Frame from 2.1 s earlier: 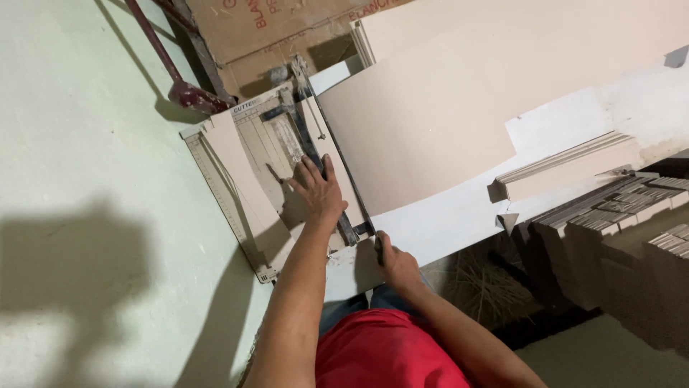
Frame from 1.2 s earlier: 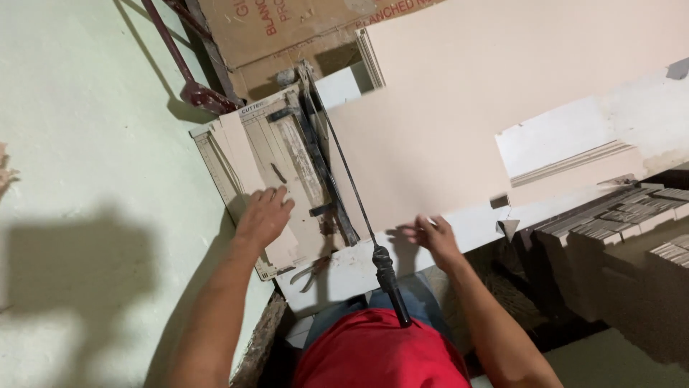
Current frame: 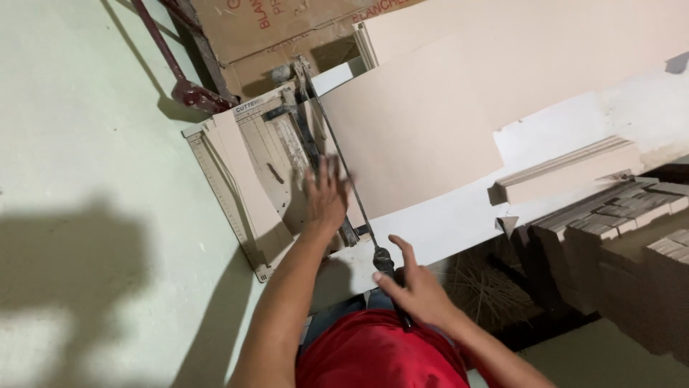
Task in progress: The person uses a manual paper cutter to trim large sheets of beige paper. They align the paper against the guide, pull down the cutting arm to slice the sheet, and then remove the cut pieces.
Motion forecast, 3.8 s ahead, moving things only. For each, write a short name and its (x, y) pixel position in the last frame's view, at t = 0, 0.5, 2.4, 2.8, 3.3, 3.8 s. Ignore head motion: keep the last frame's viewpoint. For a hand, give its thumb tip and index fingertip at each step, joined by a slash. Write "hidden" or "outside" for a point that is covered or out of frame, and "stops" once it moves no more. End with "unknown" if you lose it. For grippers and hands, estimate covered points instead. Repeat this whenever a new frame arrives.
beige paper sheet: (409, 134) (410, 133) (407, 134) (395, 144) (392, 146) (390, 147)
beige paper strip: (332, 156) (244, 163) hidden hidden hidden hidden
beige paper strip: hidden hidden (308, 180) (235, 171) stops
left hand: (349, 199)/(344, 176) (287, 213)/(284, 211) (344, 231)/(343, 234) (293, 215)/(298, 202) (347, 203)/(327, 170) (346, 206)/(325, 167)
right hand: (373, 277)/(387, 243) (430, 187)/(432, 196) (424, 197)/(429, 200) (412, 207)/(410, 212) (388, 210)/(377, 220) (387, 235)/(384, 231)

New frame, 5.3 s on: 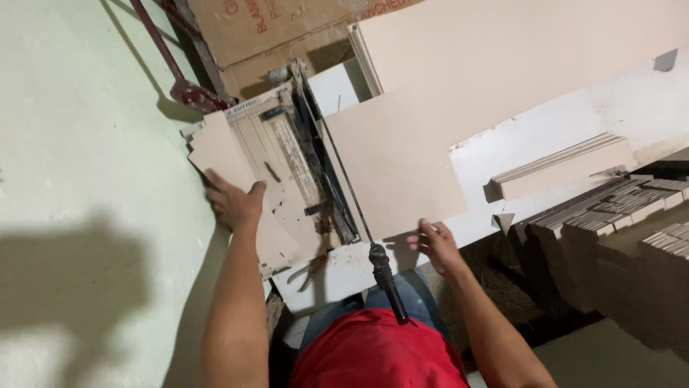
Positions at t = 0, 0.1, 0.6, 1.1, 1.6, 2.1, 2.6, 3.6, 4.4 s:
paper cutter blade arm with black handle: (361, 213) (361, 213) (361, 213) (354, 198) (362, 214) stops
beige paper sheet: (390, 166) (385, 163) (373, 141) (384, 140) (384, 140) (385, 160) (368, 145) (373, 141) (361, 152)
beige paper strip: hidden hidden hidden (328, 161) (323, 160) (242, 171) (239, 174) (239, 174) hidden
beige paper strip: hidden hidden hidden hidden hidden hidden hidden (293, 177) (234, 169)
left hand: (261, 183)/(209, 171) (257, 185)/(215, 166) (345, 196)/(321, 153) (343, 205)/(326, 158) (343, 219)/(343, 207) (277, 212)/(276, 216) (346, 203)/(325, 171) (328, 227)/(334, 226) (294, 176)/(263, 146)
right hand: (422, 216)/(423, 226) (412, 217)/(412, 225) (402, 200)/(399, 210) (379, 273)/(381, 237) (396, 248)/(392, 242) (420, 214)/(419, 217) (396, 212)/(395, 220) (413, 207)/(425, 196) (408, 190)/(409, 171)

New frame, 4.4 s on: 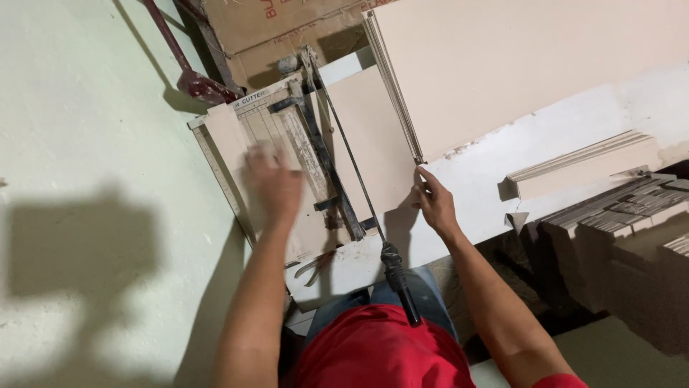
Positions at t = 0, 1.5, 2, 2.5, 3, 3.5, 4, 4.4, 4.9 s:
paper cutter blade arm with black handle: (372, 211) (372, 211) (372, 211) (372, 211) (372, 211) (363, 186) (372, 214) stops
beige paper sheet: (371, 149) (371, 138) (368, 147) (372, 169) (360, 155) (368, 149) (368, 149) (365, 146) (363, 147)
beige paper strip: hidden (324, 172) (249, 169) (239, 168) (240, 167) (240, 167) (240, 167) hidden hidden
beige paper strip: hidden hidden hidden hidden hidden (342, 154) (340, 168) (243, 167) (238, 165)
left hand: (302, 172)/(270, 141) (348, 235)/(349, 234) (289, 232)/(293, 232) (283, 216)/(287, 214) (356, 202)/(334, 168) (354, 202)/(333, 155) (365, 213)/(364, 230) (296, 221)/(297, 223) (286, 204)/(244, 175)
right hand: (418, 188)/(420, 169) (387, 198)/(413, 169) (407, 184)/(403, 177) (409, 198)/(407, 188) (399, 186)/(399, 174) (391, 259)/(390, 231) (389, 219)/(387, 207) (377, 209)/(382, 196) (386, 192)/(398, 170)

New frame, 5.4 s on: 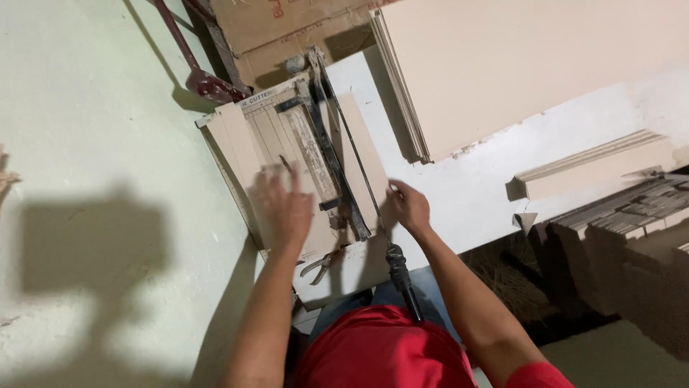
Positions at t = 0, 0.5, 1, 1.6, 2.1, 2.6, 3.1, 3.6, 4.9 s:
paper cutter blade arm with black handle: (378, 211) (378, 211) (369, 184) (377, 203) (377, 213) (377, 213) (377, 213) (377, 213) (371, 189)
beige paper sheet: (361, 160) (356, 155) (372, 149) (372, 149) (363, 146) (349, 156) (349, 156) (346, 159) (345, 147)
beige paper strip: hidden hidden (350, 154) (348, 153) (262, 171) (241, 164) (247, 161) stops
left hand: (313, 194)/(293, 161) (358, 201)/(339, 159) (359, 202)/(340, 156) (365, 200)/(362, 172) (314, 237)/(320, 232) (292, 208)/(289, 195) (266, 182)/(231, 170) (270, 185)/(238, 169) (359, 203)/(340, 156)
right hand: (390, 192)/(389, 183) (396, 200)/(393, 184) (387, 256)/(394, 232) (385, 263)/(395, 239) (388, 192)/(394, 185) (371, 193)/(374, 192) (370, 188)/(364, 177) (372, 191)/(366, 173) (395, 276)/(401, 235)

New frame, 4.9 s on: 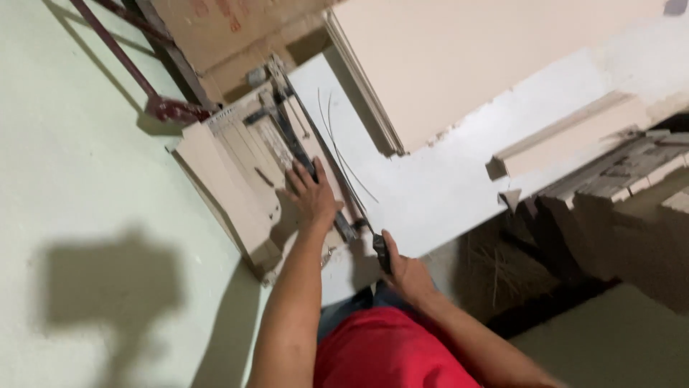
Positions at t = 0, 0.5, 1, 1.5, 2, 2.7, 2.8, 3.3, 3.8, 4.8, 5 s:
paper cutter blade arm with black handle: (350, 194) (352, 211) stops
beige paper sheet: (318, 156) (310, 168) (232, 209) (229, 186) (228, 193) (228, 193) (228, 193) (228, 193) (228, 193) hidden hidden
large beige paper sheet: (484, 45) (484, 45) (484, 45) (484, 45) (484, 45) (506, 25) (505, 22) (521, 4) (507, 66) (498, 118) (484, 105)
left hand: (340, 209)/(314, 165) (342, 221)/(339, 221) (224, 203)/(223, 202) (241, 186)/(198, 192) (305, 149)/(260, 128) (401, 119)/(373, 110) (402, 118)/(375, 111) (398, 107)/(393, 110) (310, 202)/(307, 200) (326, 244)/(321, 233) (329, 235)/(321, 217)
right hand: (385, 277)/(385, 235) (393, 282)/(390, 244) (434, 235)/(439, 212) (449, 229)/(455, 219) (447, 129)/(452, 123) (448, 120)/(452, 118) (447, 122)/(453, 120) (454, 103)/(458, 110) (446, 175)/(454, 179) (431, 224)/(435, 230) (407, 212)/(407, 223)

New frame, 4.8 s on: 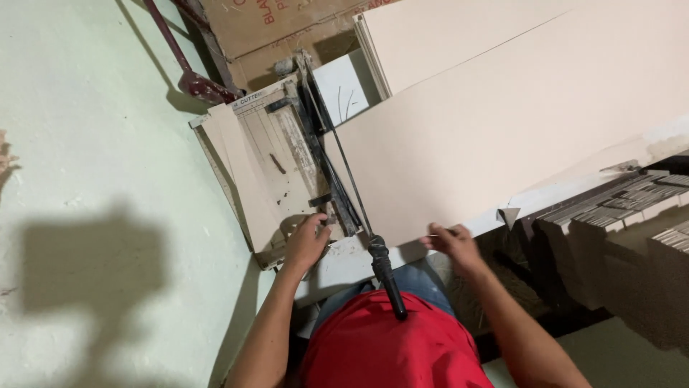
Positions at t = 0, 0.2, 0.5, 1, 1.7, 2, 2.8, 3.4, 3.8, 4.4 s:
paper cutter blade arm with black handle: (362, 209) (362, 209) (362, 209) (362, 209) (359, 199) (365, 205) (365, 205) (360, 195) (364, 199) (364, 205)
large beige paper sheet: (511, 129) (500, 115) (488, 98) (479, 99) (485, 97) (485, 97) (486, 100) (476, 98) (484, 99) (489, 116)
beige paper strip: hidden hidden hidden hidden (337, 155) (288, 172) (241, 153) (244, 164) (244, 164) hidden
beige paper strip: hidden hidden hidden hidden hidden hidden hidden hidden (337, 153) (246, 160)
left hand: (331, 226)/(328, 216) (335, 218)/(329, 201) (342, 191)/(326, 157) (346, 191)/(325, 148) (344, 190)/(339, 160) (331, 213)/(331, 216) (283, 180)/(245, 155) (348, 194)/(329, 149) (347, 193)/(339, 155) (277, 212)/(279, 210)
right hand: (433, 223)/(436, 229) (412, 207)/(410, 218) (406, 194)/(404, 197) (397, 202)/(398, 211) (369, 270)/(386, 225) (435, 181)/(446, 190) (417, 189)/(416, 190) (366, 272)/(378, 231) (374, 268)/(387, 225) (446, 190)/(447, 191)

